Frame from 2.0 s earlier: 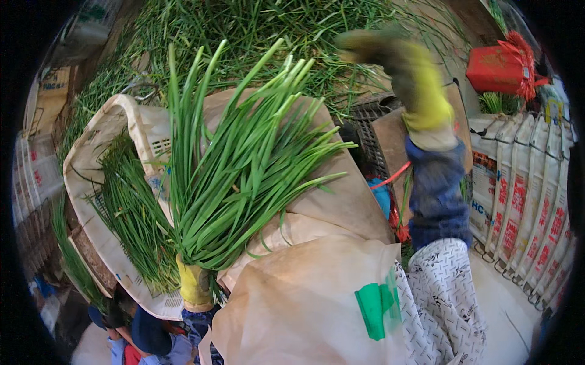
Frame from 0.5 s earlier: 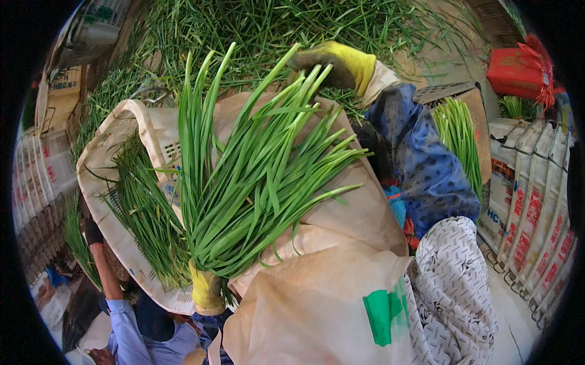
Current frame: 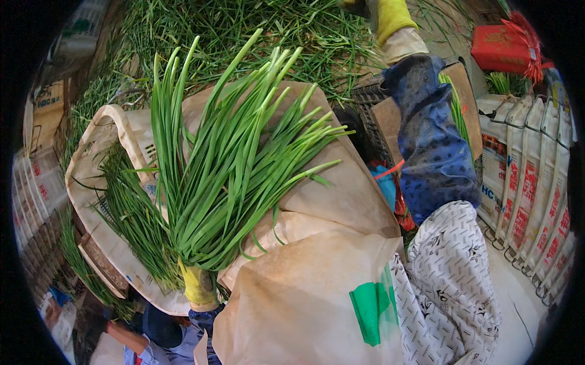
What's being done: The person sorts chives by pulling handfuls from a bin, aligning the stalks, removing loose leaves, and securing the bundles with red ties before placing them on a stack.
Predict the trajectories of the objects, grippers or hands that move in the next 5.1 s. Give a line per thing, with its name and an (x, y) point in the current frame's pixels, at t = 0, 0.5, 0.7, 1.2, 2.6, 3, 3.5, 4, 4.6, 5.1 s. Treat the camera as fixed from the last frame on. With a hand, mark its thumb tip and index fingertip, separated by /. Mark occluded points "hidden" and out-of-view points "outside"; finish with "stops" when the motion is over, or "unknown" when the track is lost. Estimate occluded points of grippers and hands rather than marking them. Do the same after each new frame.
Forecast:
handful of green chives: (229, 169) (223, 169) (218, 168) (225, 163) (237, 179) (224, 187) (191, 91) (239, 167) (240, 179) (244, 173)
left hand: (212, 258)/(208, 243) (197, 255)/(196, 240) (193, 255)/(192, 238) (192, 249)/(193, 234) (217, 262)/(202, 249) (190, 278)/(172, 250) (110, 274)/(80, 197) (204, 282)/(195, 251) (207, 280)/(201, 255) (208, 276)/(202, 249)
right hand: outside (301, 88)/(296, 74) (285, 127)/(275, 109) (307, 57)/(303, 59) (277, 58)/(268, 63) (297, 69)/(293, 65) (351, 19)/(334, 11) (322, 56)/(304, 51) (284, 141)/(293, 112) (304, 242)/(296, 218)

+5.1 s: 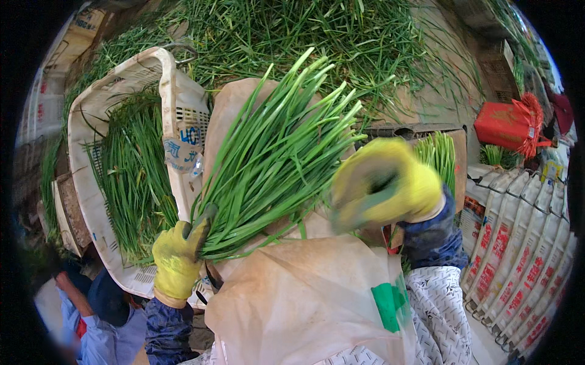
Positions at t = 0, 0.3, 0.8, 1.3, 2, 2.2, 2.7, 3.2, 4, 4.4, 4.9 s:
handful of green chives: (270, 164) (280, 157) (276, 158) (263, 167) (268, 167) (264, 169) (274, 169) (265, 167) (266, 175) (268, 175) (271, 174)
left hand: (194, 252)/(201, 221) (196, 250)/(202, 217) (197, 249)/(199, 217) (194, 252)/(196, 221) (194, 253)/(197, 218) (193, 255)/(196, 222) (195, 256)/(195, 222) (202, 258)/(204, 222) (215, 251)/(213, 221) (216, 253)/(217, 219) (218, 249)/(221, 217)
right hand: (349, 225)/(343, 205) (417, 86)/(431, 62) (411, 79)/(427, 62) (296, 137)/(297, 129) (322, 125)/(323, 113) (313, 129)/(315, 121) (438, 52)/(404, 53) (307, 159)/(327, 127) (333, 138)/(332, 137) (317, 145)/(334, 125) (321, 156)/(354, 137)

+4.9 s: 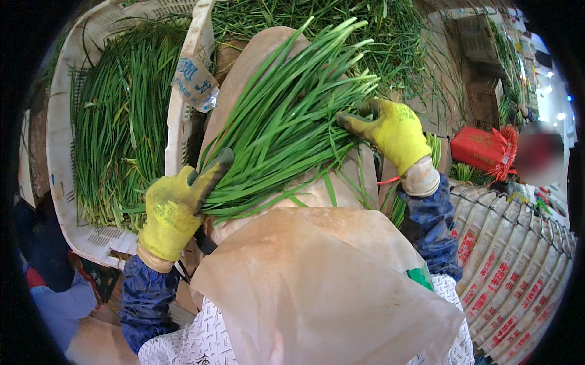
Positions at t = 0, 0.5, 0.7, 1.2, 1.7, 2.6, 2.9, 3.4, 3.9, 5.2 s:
handful of green chives: (283, 123) (285, 125) (286, 127) (282, 119) (310, 101) (320, 135) (323, 118) (297, 115) (308, 134) (303, 134)
left hand: (199, 207)/(214, 163) (194, 205)/(208, 165) (182, 206)/(198, 169) (73, 158)/(81, 79) (326, 118)/(351, 56) (325, 103)/(328, 90) (327, 95)/(328, 69) (311, 105)/(322, 24) (357, 118)/(377, 47) (356, 123)/(383, 87)
right hand: (339, 115)/(365, 109) (373, 157)/(364, 161) (492, 90)/(470, 69) (394, 117)/(366, 104) (342, 120)/(365, 107) (349, 97)/(363, 106) (366, 131)/(369, 127) (375, 86)/(370, 70) (417, 73)/(391, 62) (419, 94)/(399, 75)

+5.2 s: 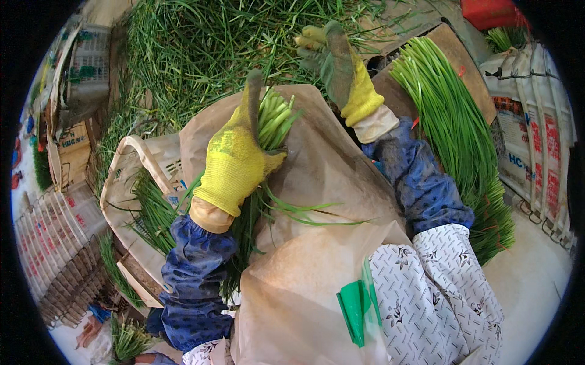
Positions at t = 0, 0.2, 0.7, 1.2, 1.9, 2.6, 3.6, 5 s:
handful of green chives: (251, 196) (254, 194) (257, 194) (265, 195) (215, 174) (210, 178) (208, 186) (209, 180)
left hand: (286, 145)/(272, 89) (287, 145)/(275, 94) (291, 152)/(261, 75) (302, 138)/(271, 73) (299, 135)/(279, 75) (288, 156)/(270, 85) (289, 161)/(259, 89) (286, 152)/(275, 89)
right hand: (330, 32)/(303, 33) (285, 69)/(266, 69) (310, 114)/(309, 116) (353, 159)/(345, 157) (324, 174)/(326, 160) (329, 50)/(329, 27) (308, 46)/(301, 47) (329, 64)/(318, 48)

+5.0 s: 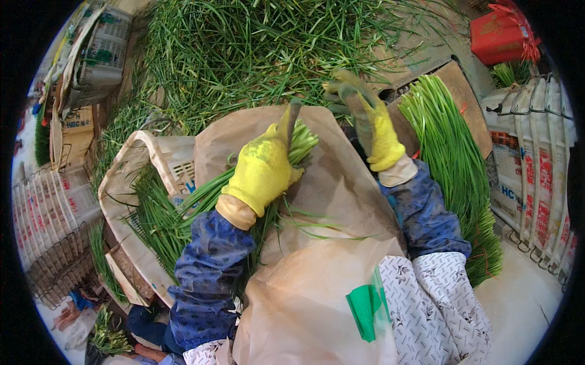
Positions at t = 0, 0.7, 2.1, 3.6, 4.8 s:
handful of green chives: (219, 187) (261, 203) (131, 134) (155, 238) (122, 116)
left hand: (298, 170)/(294, 110) (281, 146)/(276, 116) (76, 128)/(70, 107) (103, 213)/(61, 137) (51, 119)/(69, 76)
right hand: (348, 94)/(338, 76) (278, 131)/(285, 89) (177, 145)/(147, 26) (154, 159)/(114, 135) (180, 137)/(145, 22)

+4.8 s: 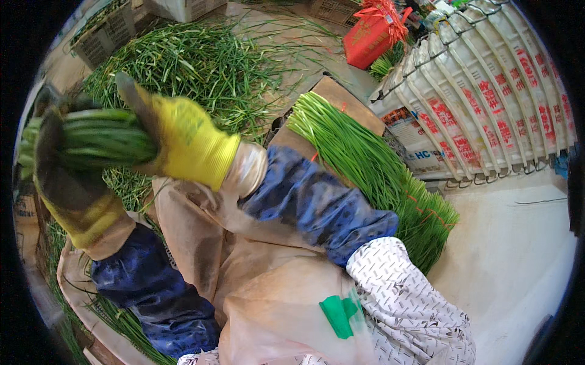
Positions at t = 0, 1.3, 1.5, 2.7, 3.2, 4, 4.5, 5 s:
handful of green chives: (101, 139) (331, 142) (337, 146) (327, 137) (333, 141) (360, 159) (335, 155) (339, 152)
pile of aligned chives: (347, 151) (348, 130) (348, 127) (341, 129) (339, 138) (360, 157) (331, 154) (339, 151)
red plastic tie: (314, 157) (314, 157) (314, 157) (314, 157) (314, 157) (314, 157) (314, 157) (350, 106)
left hand: (50, 125)/(65, 100) (310, 97)/(303, 93) (326, 111)/(323, 102) (241, 78)/(241, 81) (323, 71)/(318, 54) (335, 127)/(335, 118) (338, 123)/(335, 115) (344, 116)/(337, 109)
right hand: (135, 165)/(127, 71) (356, 142)/(352, 135) (355, 140)/(351, 135) (350, 141)/(345, 128) (348, 144)/(340, 126) (335, 126)/(353, 102) (346, 129)/(346, 124) (344, 115)/(344, 109)

